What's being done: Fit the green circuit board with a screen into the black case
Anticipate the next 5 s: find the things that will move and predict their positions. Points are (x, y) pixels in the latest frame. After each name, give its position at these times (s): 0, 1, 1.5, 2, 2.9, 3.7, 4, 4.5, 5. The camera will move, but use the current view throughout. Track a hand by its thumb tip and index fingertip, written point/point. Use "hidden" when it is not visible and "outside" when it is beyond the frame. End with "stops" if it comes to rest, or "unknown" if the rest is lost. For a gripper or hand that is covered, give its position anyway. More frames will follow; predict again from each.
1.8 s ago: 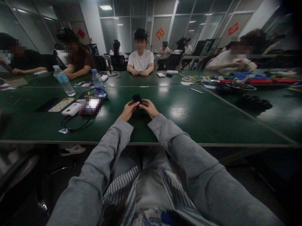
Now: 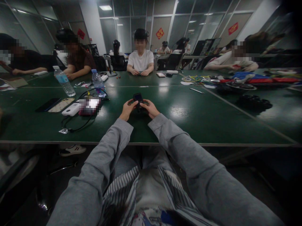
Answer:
black case: (138, 100) (137, 101) (137, 101) (137, 103) (135, 106) (139, 99) (146, 97) (146, 101) (145, 102)
left hand: (137, 101)/(134, 99) (138, 102)/(134, 100) (139, 103)/(135, 100) (130, 96)/(138, 102) (129, 98)/(136, 102) (128, 98)/(136, 101) (128, 97)/(136, 101) (129, 100)/(136, 101) (128, 100)/(136, 101)
right hand: (140, 103)/(142, 100) (140, 105)/(142, 100) (139, 105)/(141, 101) (139, 105)/(141, 102) (137, 106)/(138, 104) (140, 104)/(144, 95) (145, 100)/(151, 93) (145, 104)/(149, 98) (145, 105)/(147, 99)

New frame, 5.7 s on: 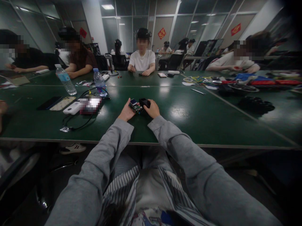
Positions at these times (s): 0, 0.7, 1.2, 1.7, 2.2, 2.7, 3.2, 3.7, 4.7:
black case: (144, 103) (144, 103) (144, 104) (143, 98) (135, 101) (133, 104) (133, 105) (135, 105) (136, 104)
left hand: (130, 98)/(137, 101) (128, 99)/(135, 101) (127, 101)/(135, 101) (124, 103)/(132, 100) (124, 103)/(133, 99) (124, 103)/(133, 99) (125, 98)/(134, 98) (132, 99)/(135, 99) (134, 99)/(138, 99)
right hand: (145, 106)/(147, 100) (144, 107)/(147, 100) (144, 107)/(146, 100) (144, 102)/(146, 95) (137, 104)/(136, 96) (135, 111)/(134, 100) (136, 111)/(134, 100) (136, 104)/(138, 100) (138, 104)/(139, 102)

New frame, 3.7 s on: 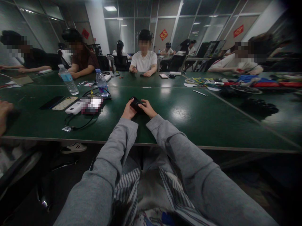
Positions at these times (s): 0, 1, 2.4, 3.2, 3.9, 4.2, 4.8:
black case: (137, 105) (139, 105) (138, 104) (148, 96) (147, 102) (147, 102) (148, 96)
left hand: (134, 99)/(137, 99) (136, 100)/(140, 99) (135, 98)/(138, 99) (127, 98)/(136, 99) stops
right hand: (138, 104)/(141, 100) (140, 104)/(141, 102) (135, 109)/(138, 101) (147, 99)/(152, 93) (146, 105)/(149, 100) (146, 105)/(149, 100) (148, 97)/(152, 94)

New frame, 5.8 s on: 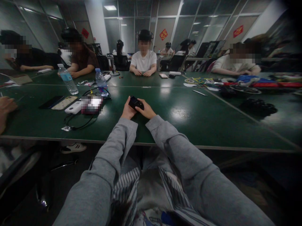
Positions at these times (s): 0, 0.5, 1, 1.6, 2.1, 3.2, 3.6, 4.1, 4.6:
black case: (136, 104) (136, 103) (137, 103) (141, 99) (141, 99) (137, 104) (137, 105) (137, 104) (140, 101)
left hand: (130, 97)/(137, 98) (133, 96)/(139, 98) (134, 96)/(140, 98) (140, 99)/(141, 99) (140, 97)/(141, 99) (131, 96)/(141, 99) (133, 96)/(141, 99) (132, 97)/(139, 99) (127, 97)/(138, 100)
right hand: (135, 108)/(137, 100) (138, 103)/(141, 101) (139, 103)/(142, 102) (143, 100)/(148, 100) (143, 100)/(148, 99) (140, 104)/(143, 104) (139, 104)/(141, 103) (136, 106)/(140, 101) (139, 104)/(142, 97)

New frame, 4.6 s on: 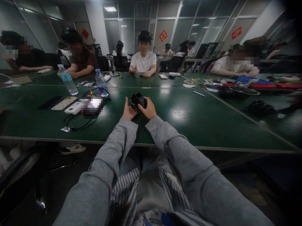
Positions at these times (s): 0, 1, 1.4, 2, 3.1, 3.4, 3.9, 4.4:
black case: (139, 101) (153, 93) (151, 95) (150, 95) (150, 95) (147, 88) (133, 91) (134, 94)
green circuit board with screen: (133, 105) (135, 96) (132, 94) (132, 95) (132, 95) (132, 95) (130, 96) hidden
left hand: (127, 97)/(137, 100) (128, 89)/(135, 92) (126, 90)/(131, 90) (126, 91)/(131, 90) (126, 91)/(132, 91) (126, 90)/(132, 91) (126, 90)/(133, 92) (131, 89)/(134, 90)
right hand: (138, 105)/(142, 98) (153, 95)/(156, 89) (151, 97)/(152, 91) (151, 98)/(152, 92) (151, 98)/(152, 92) (148, 92)/(150, 85) (135, 95)/(136, 87) (133, 96)/(135, 91)

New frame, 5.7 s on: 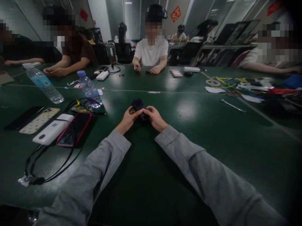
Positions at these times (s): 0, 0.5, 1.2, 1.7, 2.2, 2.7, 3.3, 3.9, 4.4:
black case: (140, 109) (140, 109) (137, 113) (135, 112) (136, 112) (136, 112) (148, 103) (150, 106) (149, 106)
left hand: (141, 111)/(136, 105) (141, 112)/(137, 105) (132, 104)/(139, 106) (130, 104)/(137, 105) (130, 103)/(134, 105) (130, 104)/(134, 105) (122, 102)/(135, 105) stops
right hand: (143, 109)/(147, 108) (143, 110)/(148, 110) (139, 113)/(145, 111) (138, 112)/(142, 107) (135, 119)/(137, 107) (136, 119)/(137, 107) (147, 109)/(153, 99) (149, 110)/(153, 103) (149, 111)/(153, 104)

